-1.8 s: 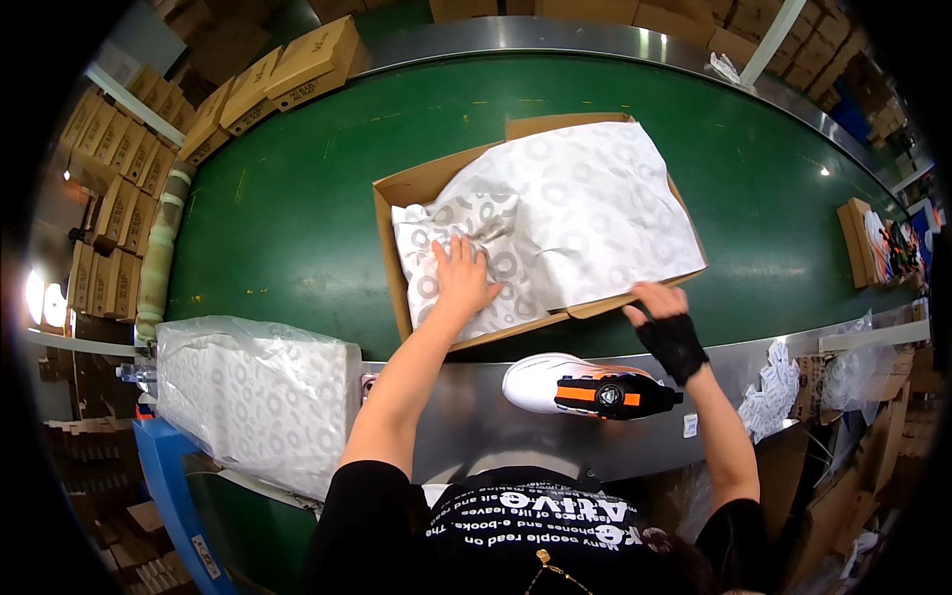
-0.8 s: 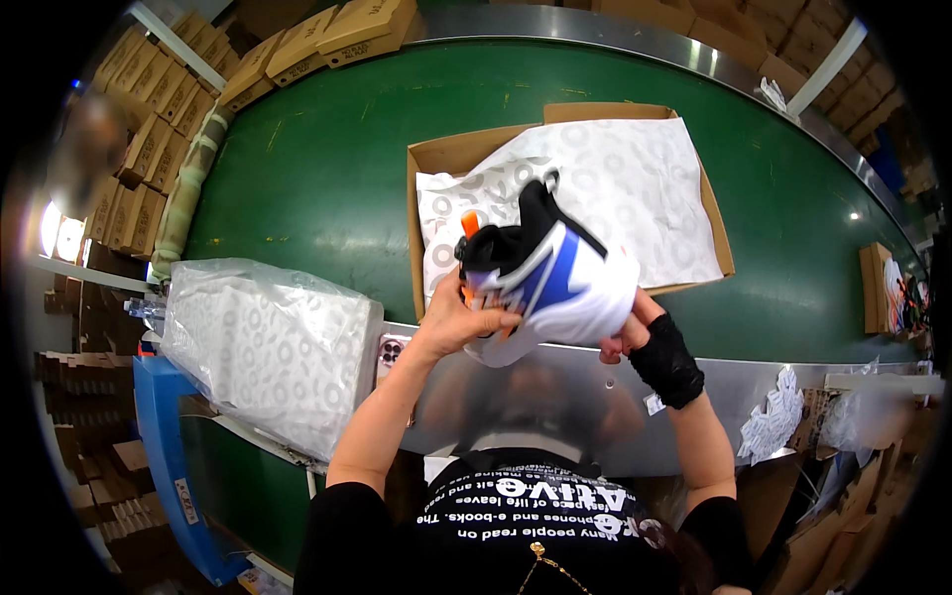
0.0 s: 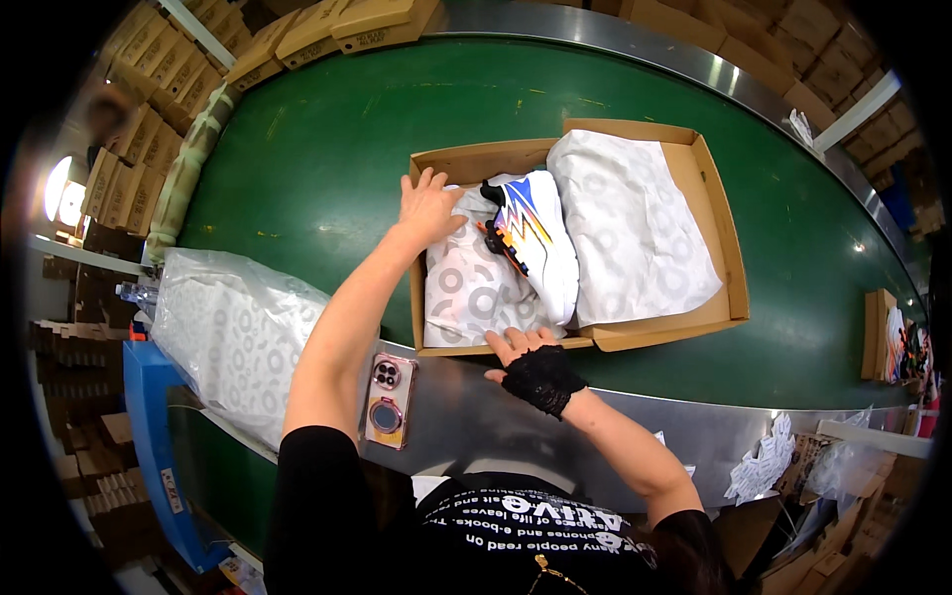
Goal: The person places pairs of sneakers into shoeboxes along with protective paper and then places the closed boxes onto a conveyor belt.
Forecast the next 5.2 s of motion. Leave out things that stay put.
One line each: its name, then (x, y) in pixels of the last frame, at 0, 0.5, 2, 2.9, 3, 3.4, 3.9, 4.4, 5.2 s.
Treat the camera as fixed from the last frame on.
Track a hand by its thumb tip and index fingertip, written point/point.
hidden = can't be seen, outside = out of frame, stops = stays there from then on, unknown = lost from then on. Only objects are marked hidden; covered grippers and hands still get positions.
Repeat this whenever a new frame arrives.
brown cardboard shoebox: (577, 241) (576, 247) (546, 285) (246, 482) (241, 478) hidden hidden hidden hidden
bunch of white desiccant packets: hidden hidden hidden hidden hidden (736, 468) (729, 444) (722, 432) (721, 430)
left hand: (456, 205)/(460, 186) (449, 173)/(435, 163) (391, 281)/(461, 303) (243, 508)/(251, 485) (262, 483)/(268, 470) (455, 429)/(446, 398) (466, 415)/(439, 389) (476, 394)/(458, 364) (476, 390)/(460, 357)
right hand: (495, 376)/(495, 336) (519, 406)/(523, 375) (698, 289)/(735, 234) (638, 454)/(641, 445) (632, 444)/(634, 441) (666, 444)/(665, 445) (719, 451)/(719, 454) (697, 436)/(702, 437) (691, 435)/(696, 435)

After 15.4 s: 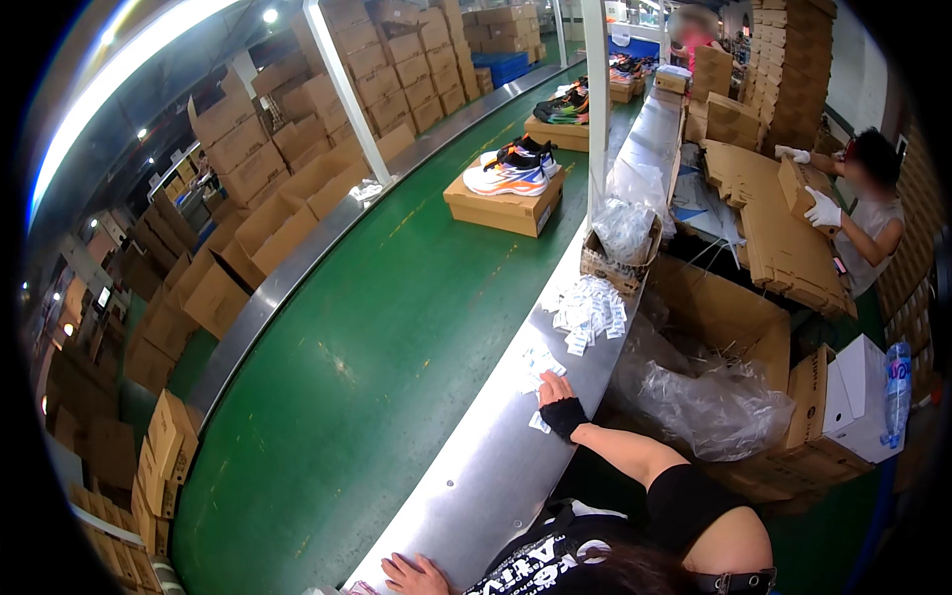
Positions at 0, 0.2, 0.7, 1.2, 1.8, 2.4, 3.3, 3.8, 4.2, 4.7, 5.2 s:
brown cardboard shoebox: (503, 205) (503, 205) (503, 205) (484, 210) (496, 255) (366, 405) (378, 406) (350, 406) (349, 407) (385, 357) (368, 409)
white sneaker with orange strap: (504, 178) (504, 178) (504, 178) (504, 178) (504, 178) (504, 178) (377, 416) (396, 464) (511, 493) (512, 485) (512, 485)
white sneaker with orange strap: (516, 161) (516, 161) (516, 161) (516, 161) (516, 161) (516, 161) (399, 360) (377, 406) (465, 475) stops
left hand: (422, 560)/(395, 558) (419, 561)/(393, 560) (426, 561)/(401, 559) (445, 549)/(424, 563) (455, 530)/(433, 550) (362, 468)/(340, 464) (387, 454)/(373, 464) (388, 460)/(381, 461) (342, 435)/(343, 442) (363, 435)/(335, 445) (334, 559)/(327, 561)
right hand: (542, 394)/(545, 391) (542, 394)/(544, 392) (553, 367)/(554, 363) (534, 238)/(534, 235) (509, 270)/(513, 277) (401, 380)/(391, 370) (388, 403)/(369, 376) (430, 422)/(404, 419) (480, 444)/(463, 439) (464, 314)/(471, 325) (399, 448)/(373, 423)

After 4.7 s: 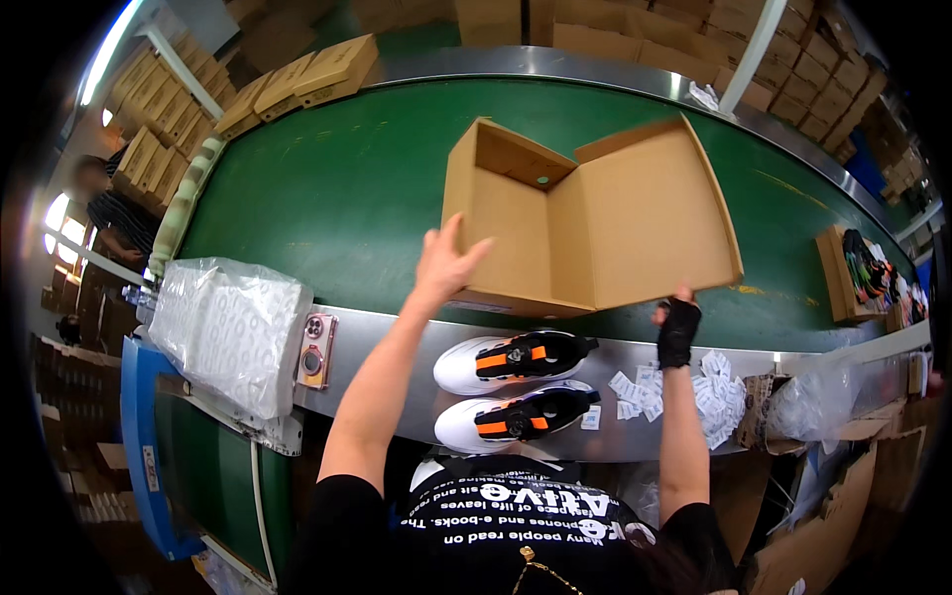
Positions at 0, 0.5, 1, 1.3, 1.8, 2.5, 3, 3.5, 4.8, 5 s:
brown cardboard shoebox: (583, 223) (519, 237) (500, 244) (487, 249) (444, 280) (444, 280) (444, 280) (444, 280) (444, 280) (476, 222)
white sneaker with orange strap: (513, 418) (513, 418) (513, 418) (513, 418) (513, 418) (513, 418) (447, 361) hidden hidden hidden
white sneaker with orange strap: (513, 361) (513, 361) (513, 361) (513, 361) (513, 361) (513, 361) (513, 361) (513, 361) (429, 273) (446, 250)
patterned white tissue paper sheet: hidden hidden (223, 335) (193, 339) (373, 247) (555, 213) (534, 229) (517, 222) (440, 187) (440, 187)
left hand: (490, 249)/(460, 224) (342, 284)/(335, 277) (268, 346)/(267, 342) (206, 303)/(210, 304) (483, 222)/(461, 182) (383, 215)/(384, 237) (383, 261)/(389, 263) (445, 286)/(447, 254) (385, 308)/(384, 288) (395, 285)/(394, 258)
right hand: (668, 283)/(658, 293) (498, 289)/(508, 248) unknown

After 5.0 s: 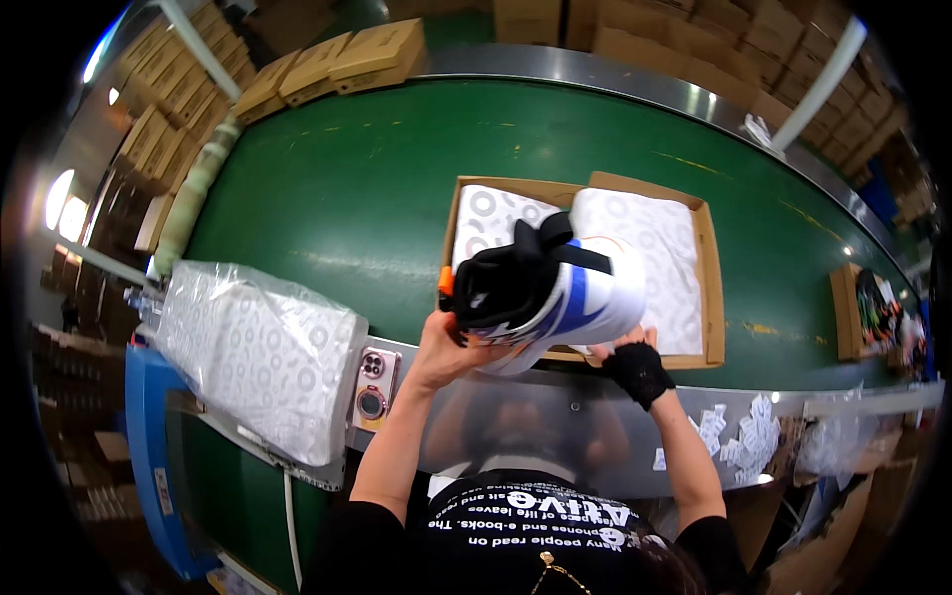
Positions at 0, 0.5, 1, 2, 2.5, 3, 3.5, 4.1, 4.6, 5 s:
brown cardboard shoebox: (583, 272) (565, 275) (511, 256) (259, 340) hidden hidden hidden hidden hidden hidden
white sneaker with orange strap: (543, 297) (540, 277) hidden hidden hidden hidden hidden hidden hidden hidden
left hand: (504, 349)/(498, 314) (538, 269)/(543, 278) (404, 287)/(420, 282) (227, 402)/(244, 373) (422, 350)/(420, 334) (491, 393)/(476, 358) (507, 392)/(491, 361) (530, 391)/(515, 365) (526, 388)/(513, 366) (514, 393)/(500, 374)
right hand: (600, 345)/(615, 317) (581, 406)/(585, 389) (576, 337)/(566, 310) (603, 375)/(615, 347) (590, 431)/(603, 414) (587, 426)/(600, 410) (596, 415)/(601, 404) (652, 421)/(656, 409) (659, 425)/(661, 414) (660, 425)/(661, 425)

